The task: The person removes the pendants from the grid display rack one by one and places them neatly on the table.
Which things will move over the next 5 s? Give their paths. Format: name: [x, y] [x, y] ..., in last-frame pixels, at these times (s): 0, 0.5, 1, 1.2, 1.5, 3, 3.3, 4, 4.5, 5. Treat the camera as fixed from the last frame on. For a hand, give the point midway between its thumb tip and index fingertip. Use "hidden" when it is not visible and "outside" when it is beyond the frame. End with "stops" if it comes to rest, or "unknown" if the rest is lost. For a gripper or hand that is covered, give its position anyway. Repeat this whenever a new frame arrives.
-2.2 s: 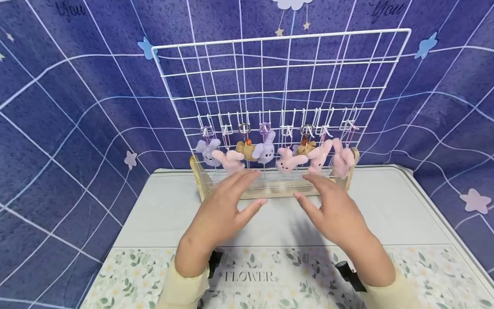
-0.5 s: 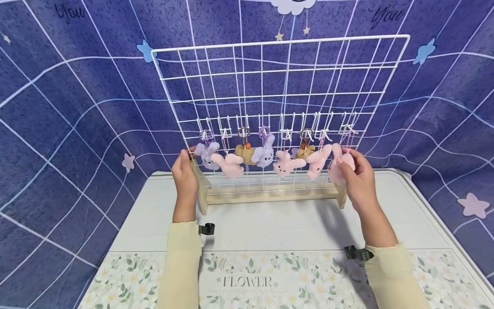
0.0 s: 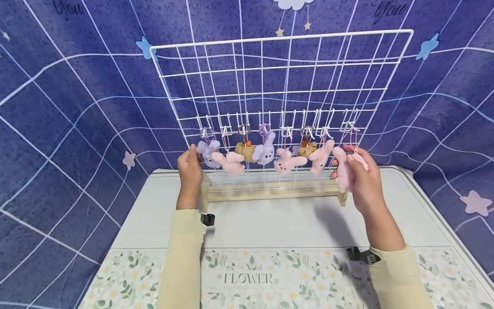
pink plush bunny pendant: [345, 169] [351, 168] [349, 172] [343, 182] [331, 190] [328, 221] [332, 230] stops
right hand: [340, 151] [349, 148] [343, 158] [337, 178] [326, 191] [330, 223] [326, 215] [317, 165] [317, 161] [319, 154]

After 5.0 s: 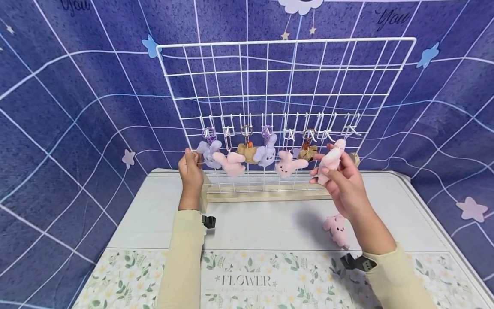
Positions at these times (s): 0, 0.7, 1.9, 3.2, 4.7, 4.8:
pink plush bunny pendant: [330, 161] [324, 177] [315, 223] [322, 228] stops
right hand: [320, 157] [319, 172] [304, 217] [303, 182] [313, 155] [314, 155]

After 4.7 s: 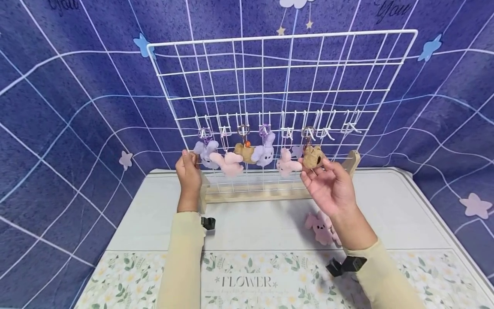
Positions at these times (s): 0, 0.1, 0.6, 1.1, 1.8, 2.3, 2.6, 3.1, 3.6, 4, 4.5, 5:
brown plush capybara pendant: [313, 158] [311, 157] [316, 158] [320, 160] [306, 178] [304, 187] [303, 196] [300, 210] [302, 225] [300, 231] stops
right hand: [312, 154] [313, 153] [318, 152] [318, 155] [301, 172] [302, 181] [299, 189] [296, 202] [295, 216] [294, 222] [294, 225] [289, 213]

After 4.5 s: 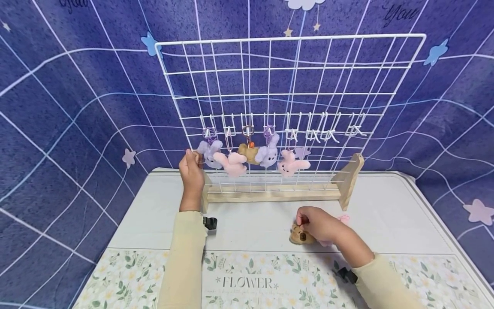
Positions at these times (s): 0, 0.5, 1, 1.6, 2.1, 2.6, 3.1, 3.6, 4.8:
pink plush bunny pendant: [291, 164] [291, 164] [291, 164] [291, 172] [292, 178] [287, 190] [281, 203] [280, 217] [282, 230]
right hand: [296, 226] [291, 215] [283, 184] [276, 173] [277, 177] [281, 180] [277, 196] [273, 211] [277, 221]

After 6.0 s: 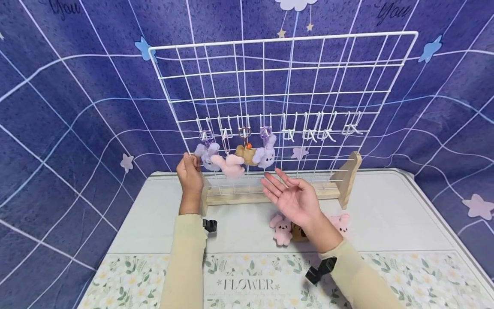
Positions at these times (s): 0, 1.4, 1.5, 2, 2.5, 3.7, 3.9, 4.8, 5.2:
purple plush bunny pendant: [265, 154] [273, 168] [274, 168] [280, 167] [284, 167] [267, 196] [267, 199] [268, 220] [268, 232]
right hand: [276, 174] [274, 169] [275, 170] [280, 170] [282, 171] [263, 193] [262, 195] [261, 211] [259, 220]

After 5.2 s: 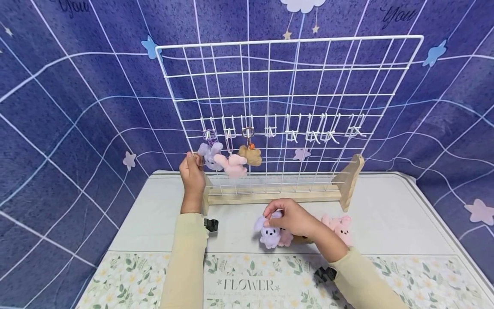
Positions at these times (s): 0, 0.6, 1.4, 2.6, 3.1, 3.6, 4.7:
brown plush capybara pendant: [250, 155] [250, 155] [250, 155] [250, 157] [256, 159] [265, 156] [271, 172]
right hand: [260, 221] [260, 221] [259, 197] [256, 164] [259, 168] [263, 171] [270, 177]

